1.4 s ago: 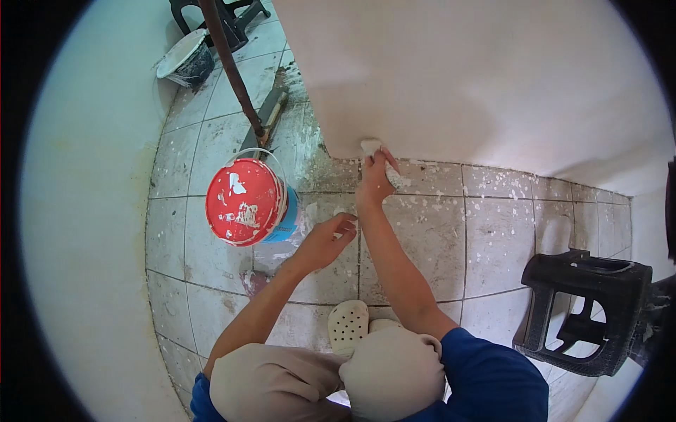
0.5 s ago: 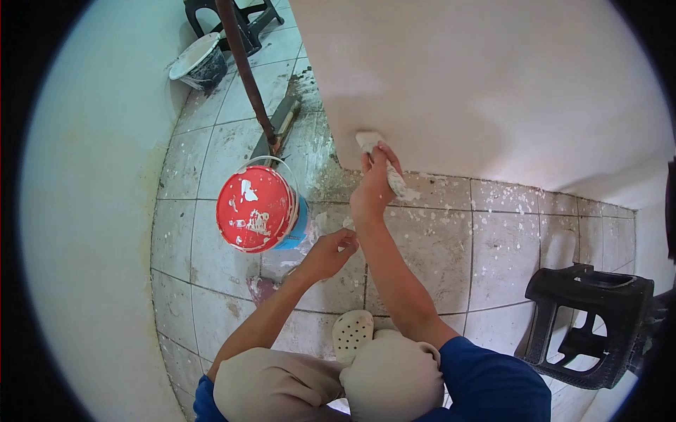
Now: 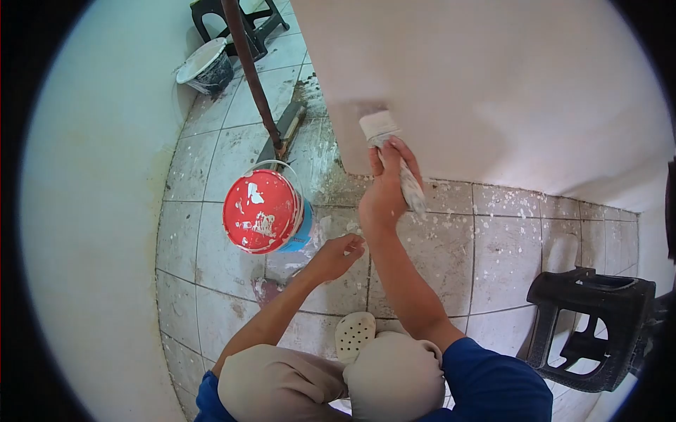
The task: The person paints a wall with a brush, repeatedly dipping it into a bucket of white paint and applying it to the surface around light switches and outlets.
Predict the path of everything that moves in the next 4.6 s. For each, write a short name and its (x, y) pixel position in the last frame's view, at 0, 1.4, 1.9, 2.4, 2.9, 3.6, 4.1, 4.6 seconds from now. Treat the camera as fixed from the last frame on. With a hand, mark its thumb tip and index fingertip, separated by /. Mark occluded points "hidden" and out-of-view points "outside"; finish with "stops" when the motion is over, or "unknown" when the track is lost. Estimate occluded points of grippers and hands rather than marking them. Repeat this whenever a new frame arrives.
paint-covered flat paintbrush: (392, 154) (587, 116) (576, 157) (568, 221) hidden hidden hidden hidden
left hand: (362, 250)/(362, 242) (402, 245)/(402, 237) (429, 217)/(431, 211) (490, 222)/(490, 217) unknown
right hand: (392, 145)/(392, 140) (599, 125)/(595, 118) (586, 154)/(585, 152) (571, 222)/(573, 223) unknown

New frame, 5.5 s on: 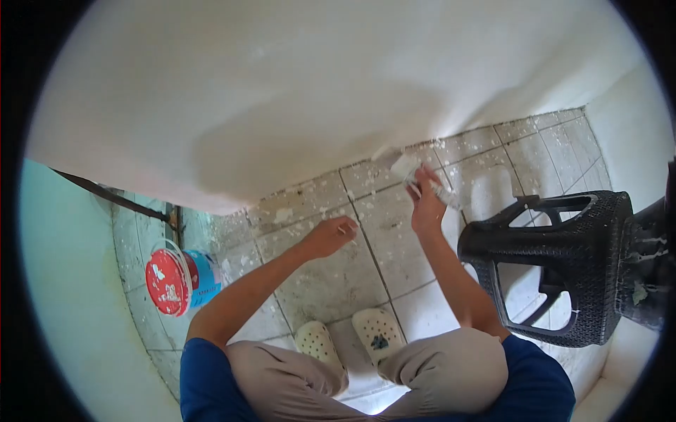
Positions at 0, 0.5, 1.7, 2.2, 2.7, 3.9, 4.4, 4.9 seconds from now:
paint-covered flat paintbrush: (414, 174) (410, 123) (439, 112) (446, 104) (426, 121) (384, 116) (359, 177) (340, 183)
left hand: (353, 235)/(355, 227) (348, 242)/(349, 232) (331, 232)/(330, 222) (330, 229)/(329, 220) (330, 230)/(329, 220) (327, 230)/(326, 221) (320, 234)/(318, 224) (309, 233)/(308, 223)
right hand: (421, 172)/(423, 166) (415, 124)/(419, 123) (448, 116)/(452, 112) (447, 112)/(453, 111) (435, 116)/(439, 114) (393, 107)/(397, 105) (359, 172)/(361, 171) (336, 181)/(339, 177)

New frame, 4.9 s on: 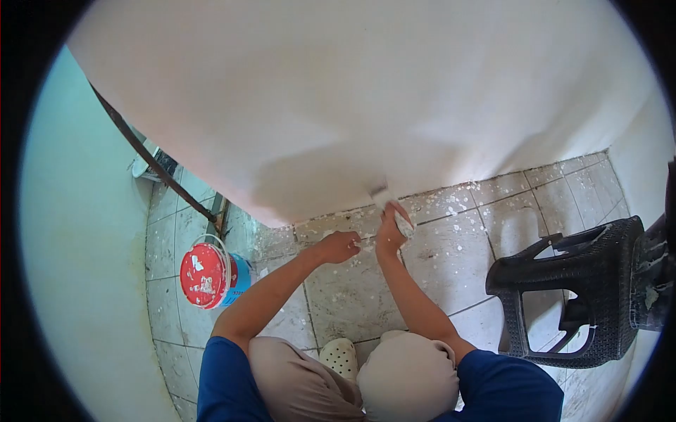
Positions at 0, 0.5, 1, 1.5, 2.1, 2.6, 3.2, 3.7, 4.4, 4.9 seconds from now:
paint-covered flat paintbrush: (391, 208) (391, 102) (400, 229) (408, 182) (531, 200) hidden hidden hidden (472, 216) (384, 228)
left hand: (357, 250)/(356, 242) (358, 245)/(358, 237) (341, 261)/(339, 252) (349, 259)/(348, 250) (386, 251)/(385, 247) unknown
right hand: (388, 205)/(391, 203) (402, 109)/(408, 103) (397, 225)/(399, 223) (412, 181)/(418, 178) (536, 211)/(540, 205) unknown

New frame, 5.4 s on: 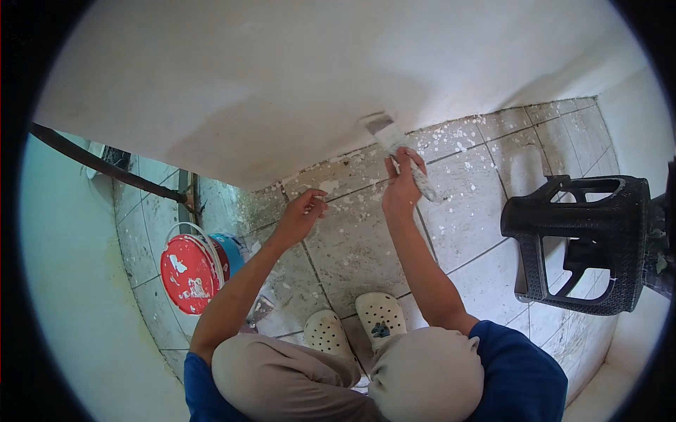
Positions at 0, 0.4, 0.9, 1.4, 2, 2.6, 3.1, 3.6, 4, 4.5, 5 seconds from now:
paint-covered flat paintbrush: (398, 151) (394, 148) (396, 169) (386, 177) (369, 151) (363, 179) (334, 195) (306, 195) (297, 200) (284, 194) (419, 184)
left hand: (322, 205)/(325, 196) (322, 213)/(326, 204) (319, 217)/(323, 208) (320, 216)/(323, 208) (322, 220)/(324, 212) (311, 226)/(312, 216) (295, 229)/(294, 222) (280, 243)/(278, 234) (272, 241)/(270, 232) (273, 244)/(272, 235) (298, 229)/(299, 220)
right hand: (402, 153)/(408, 153) (397, 144)/(400, 144) (397, 165)/(400, 165) (384, 170)/(387, 170) (370, 152)/(375, 151) (361, 179)/(365, 176) (331, 185)/(330, 183) (303, 189)/(303, 187) (290, 195)/(291, 194) (279, 194)/(279, 192) (419, 184)/(424, 178)

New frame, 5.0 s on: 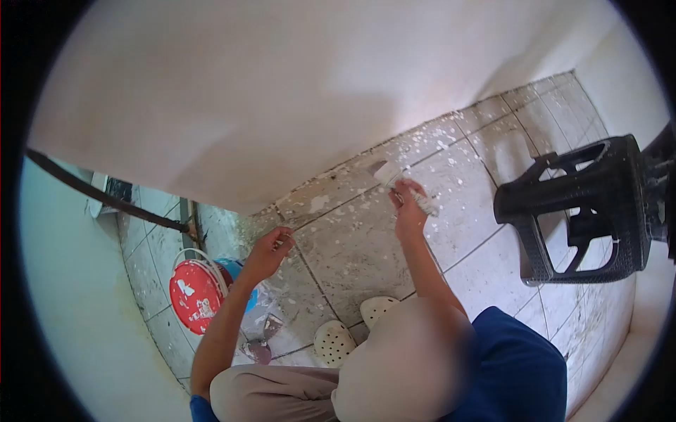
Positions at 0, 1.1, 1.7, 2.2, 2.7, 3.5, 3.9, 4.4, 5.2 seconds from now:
paint-covered flat paintbrush: (400, 185) (432, 149) (439, 143) (438, 135) (429, 107) (439, 133) (448, 126) (444, 117) (296, 194)
left hand: (292, 242)/(292, 235) (359, 203)/(358, 198) (359, 202)/(360, 198) (361, 208)/(361, 202) (348, 207)/(348, 199) (346, 215)/(345, 209) (342, 214)/(343, 207) (336, 216)/(336, 209) (288, 236)/(286, 228)
right hand: (400, 184)/(404, 179) (429, 141)/(430, 139) (439, 135)/(440, 135) (441, 128)/(443, 126) (443, 110)/(445, 106) (444, 130)/(445, 129) (456, 130)/(456, 128) (460, 130)/(461, 126) (289, 192)/(293, 190)

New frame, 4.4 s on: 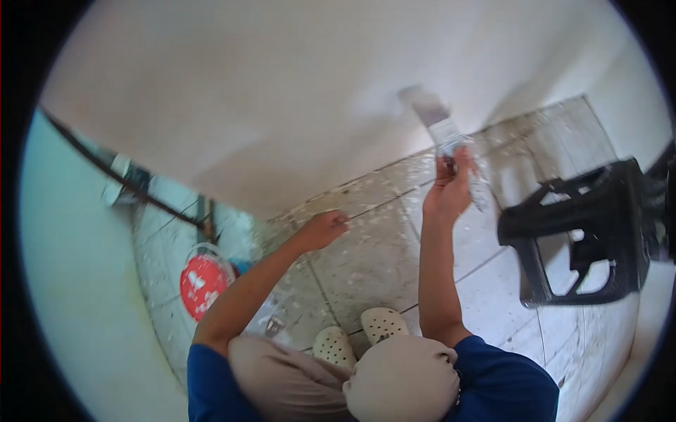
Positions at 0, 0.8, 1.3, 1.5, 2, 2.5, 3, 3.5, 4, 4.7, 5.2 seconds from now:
paint-covered flat paintbrush: (448, 142) (311, 203) (295, 221) (239, 226) (314, 230) (399, 127) hidden hidden hidden hidden hidden
left hand: (346, 227)/(346, 221) (299, 242)/(298, 234) (288, 258)/(288, 256) (285, 270)/(291, 264) (276, 283)/(279, 284) (327, 240)/(329, 233) unknown
right hand: (461, 155)/(463, 151) (305, 201)/(308, 200) (289, 220)/(294, 218) (236, 229)/(241, 225) (312, 230)/(316, 229) (406, 131)/(416, 134) unknown

